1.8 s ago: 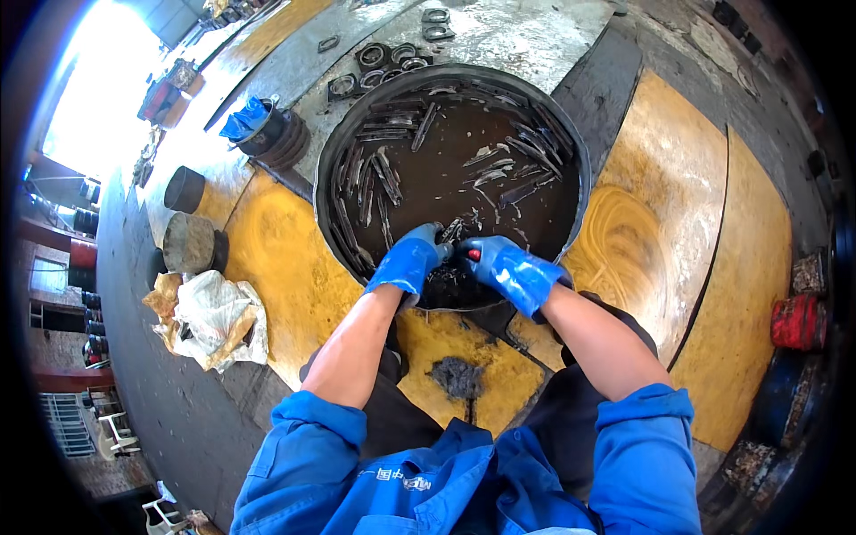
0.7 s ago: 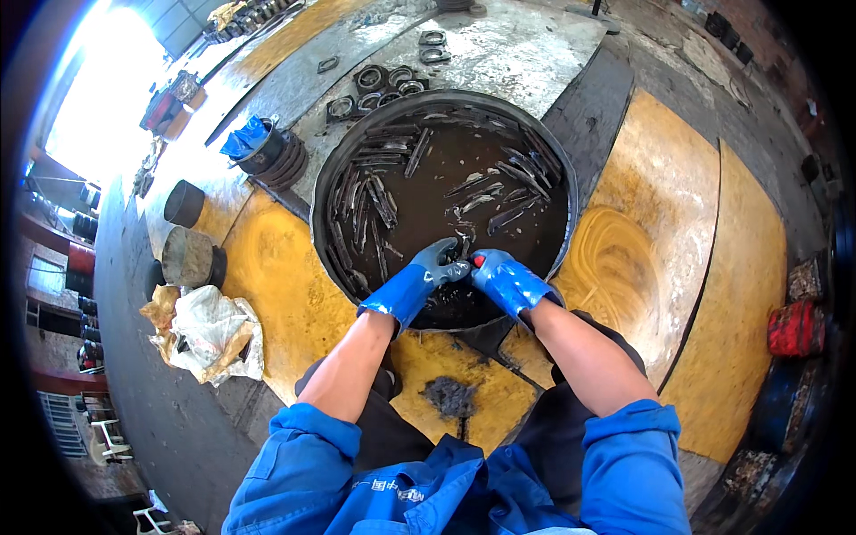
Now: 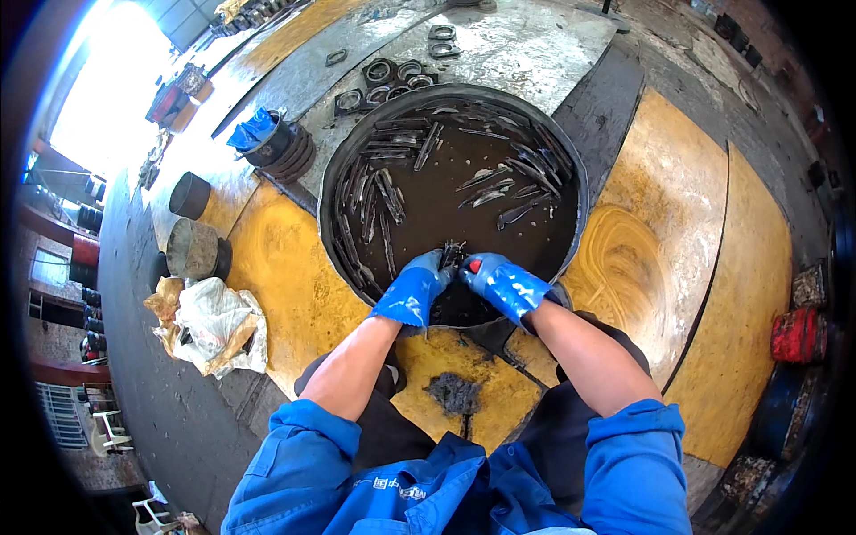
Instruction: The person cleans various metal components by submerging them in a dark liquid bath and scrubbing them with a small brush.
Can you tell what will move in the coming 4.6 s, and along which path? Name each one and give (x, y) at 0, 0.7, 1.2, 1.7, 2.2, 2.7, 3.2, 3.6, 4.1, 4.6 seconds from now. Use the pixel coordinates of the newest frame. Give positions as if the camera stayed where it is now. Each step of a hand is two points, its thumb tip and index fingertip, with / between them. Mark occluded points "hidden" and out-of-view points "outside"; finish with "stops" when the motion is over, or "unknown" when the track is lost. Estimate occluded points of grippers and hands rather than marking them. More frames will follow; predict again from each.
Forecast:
small red-handled brush: (471, 266) (460, 300) (462, 277) (481, 264) (456, 299) (465, 280) (489, 258) (466, 283) (470, 290) (490, 263)
square metal flange with shiny ring: (452, 255) (431, 271) (438, 272) (444, 260) (444, 265) (449, 273) (452, 269) (452, 273) (449, 262) (456, 270)
left hand: (452, 271)/(447, 255) (434, 258)/(433, 259) (447, 259)/(432, 253) (450, 256)/(444, 253) (449, 264)/(446, 265) (448, 257)/(437, 253) (445, 261)/(441, 265) (450, 258)/(437, 257) (452, 257)/(439, 253) (448, 280)/(444, 261)
right hand: (463, 276)/(465, 276) (466, 296)/(457, 289) (461, 288)/(453, 281) (470, 259)/(460, 265) (465, 301)/(457, 293) (472, 286)/(463, 274) (477, 257)/(466, 263) (463, 294)/(461, 285) (477, 290)/(467, 278) (483, 275)/(484, 271)

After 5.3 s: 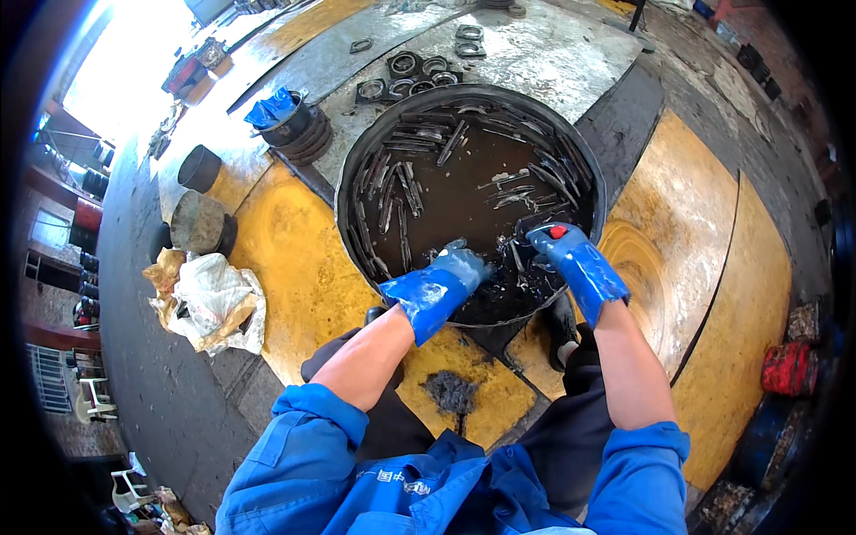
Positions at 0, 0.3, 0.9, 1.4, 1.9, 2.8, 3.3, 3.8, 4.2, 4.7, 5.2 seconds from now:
small red-handled brush: (542, 237) (518, 254) (503, 259) (496, 260) (508, 255) (469, 277) (487, 286) (500, 255) (490, 258) (470, 291) (481, 254)
square metal flange with shiny ring: (492, 272) (484, 266) (461, 255) (467, 249) (454, 251) (438, 264) (449, 260) (439, 257) (447, 252) (447, 256) (454, 254)
left hand: (469, 275)/(486, 269) (465, 278)/(476, 276) (446, 251)/(454, 227) (458, 255)/(457, 249) (453, 245)/(448, 243) (440, 248)/(429, 244) (451, 248)/(441, 243) (442, 244)/(436, 246) (450, 251)/(440, 243) (450, 276)/(438, 267) (459, 260)/(444, 262)
right hand: (532, 237)/(532, 237) (507, 259)/(504, 261) (490, 265)/(485, 270) (485, 263)/(478, 269) (499, 248)/(489, 250) (471, 283)/(465, 272) (489, 280)/(476, 271) (483, 258)/(478, 264) (476, 259)/(469, 259) (477, 289)/(468, 277) (474, 266)/(471, 269)

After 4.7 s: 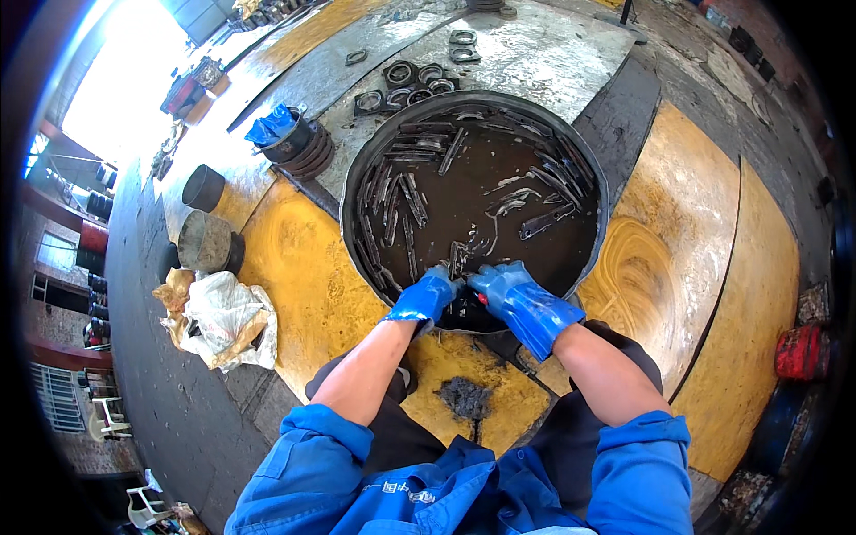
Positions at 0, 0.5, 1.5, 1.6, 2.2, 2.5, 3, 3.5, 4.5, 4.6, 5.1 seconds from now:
small red-handled brush: (480, 297) (489, 260) (481, 272) (479, 270) (487, 256) (482, 262) (474, 297) (479, 271) (484, 309) (490, 311) (496, 271)
left hand: (460, 283)/(448, 274) (468, 266)/(453, 269) (471, 306)/(454, 266) (470, 305)/(454, 265) (460, 300)/(451, 274) (465, 278)/(459, 264) (461, 254)/(445, 260) stops
right hand: (487, 295)/(477, 284) (482, 272)/(481, 276) (478, 276)/(478, 272) (478, 274)/(478, 271) (479, 255)/(483, 262) (475, 266)/(476, 266) (482, 298)/(475, 286) (477, 280)/(471, 266) (487, 300)/(478, 291) (490, 300)/(480, 290) (486, 283)/(481, 276)

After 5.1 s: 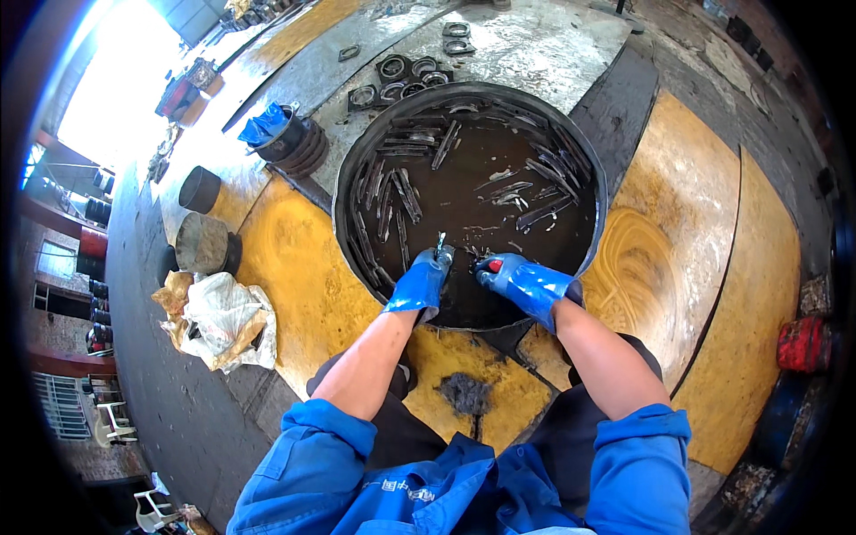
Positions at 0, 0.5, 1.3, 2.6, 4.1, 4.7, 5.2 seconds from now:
small red-handled brush: (488, 266) (480, 284) (483, 282) (485, 252) (495, 239) (494, 239) (485, 240)
square metal flange with shiny ring: (443, 250) (451, 251) (449, 249) (452, 237) (426, 200) (428, 195) (435, 198)
left hand: (448, 251)/(442, 256) (453, 249)/(445, 255) (449, 249)/(439, 251) (449, 243)/(445, 235) (382, 199)/(399, 194) (392, 197)/(412, 193) (409, 199)/(428, 194)
right hand: (478, 279)/(473, 272) (481, 291)/(472, 280) (483, 284)/(472, 269) (474, 259)/(475, 253) (505, 232)/(500, 228) (500, 233)/(494, 228) (494, 232)/(490, 228)

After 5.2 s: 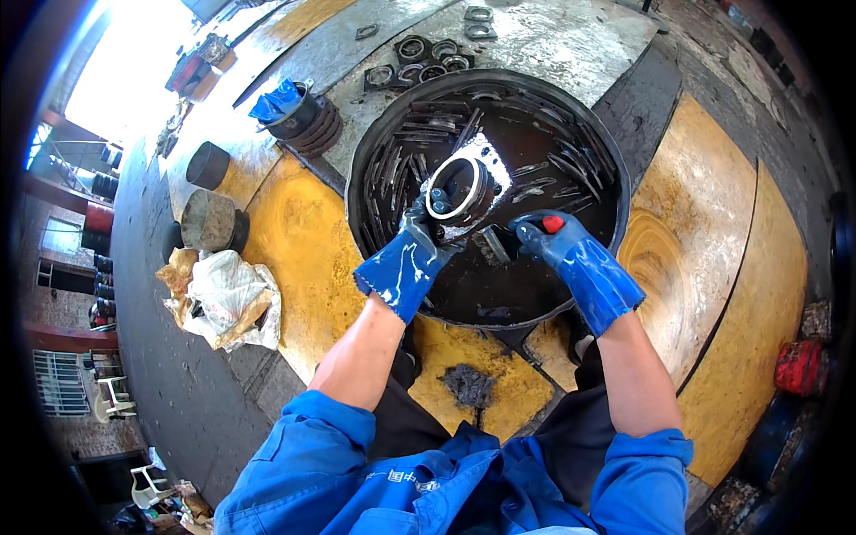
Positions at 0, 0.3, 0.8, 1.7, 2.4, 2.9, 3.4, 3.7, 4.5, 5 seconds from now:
small red-handled brush: (511, 237) (521, 237) (527, 235) (536, 233) (548, 232) (565, 234) stops
square metal flange with shiny ring: (463, 189) (483, 194) (490, 200) (492, 206) (501, 208) (507, 212) (504, 209) (505, 210) (508, 211) (510, 205)
left hand: (435, 187)/(455, 183) (451, 192)/(471, 187) (456, 194)/(476, 188) (462, 195)/(485, 189) (467, 197)/(491, 190) (467, 204)/(493, 195) (459, 203)/(486, 196) (461, 199)/(490, 192) (461, 197)/(492, 193) (455, 182)/(486, 179)
right hand: (521, 230)/(517, 224) (521, 233)/(518, 227) (525, 233)/(521, 230) (520, 235)/(523, 235) (526, 240)/(524, 232) (539, 235)/(542, 227) (537, 233)/(539, 226) (538, 232)/(541, 226) (540, 239)/(540, 225) (535, 240)/(535, 235)

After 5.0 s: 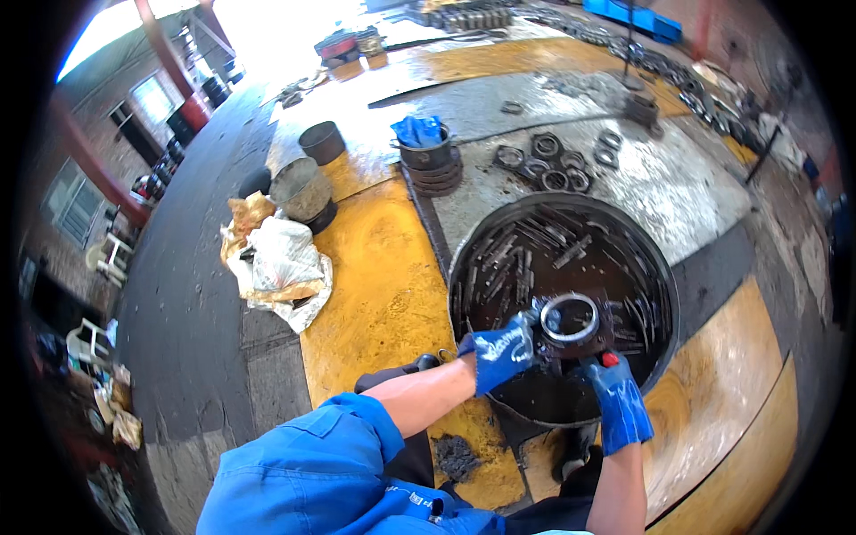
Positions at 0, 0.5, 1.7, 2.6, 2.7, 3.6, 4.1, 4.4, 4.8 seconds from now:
small red-handled brush: (599, 362) (560, 356) hidden (557, 399) (555, 402) (566, 396) (575, 384) (584, 362) (560, 360)
square metal flange with shiny ring: (572, 325) (549, 144) hidden (504, 193) stops
dark oily metal plate: hidden hidden (592, 355) (593, 327) (596, 331) (593, 374) (557, 350) (545, 344) (539, 350)
left hand: (540, 288)/(563, 297) (568, 209)/(576, 220) (587, 371)/(584, 353) (587, 372)/(590, 362) (588, 371)/(593, 362) (571, 385)/(577, 379) (548, 360)/(542, 354) (536, 349)/(521, 349) (523, 368)/(521, 356)
right hand: (578, 360)/(579, 356) (562, 357)/(558, 350) (555, 398)/(557, 392) (562, 397)/(564, 393) (562, 399)/(564, 394) (566, 403)/(567, 393) (572, 390)/(568, 382) (573, 357)/(568, 357) (545, 367)/(545, 363)

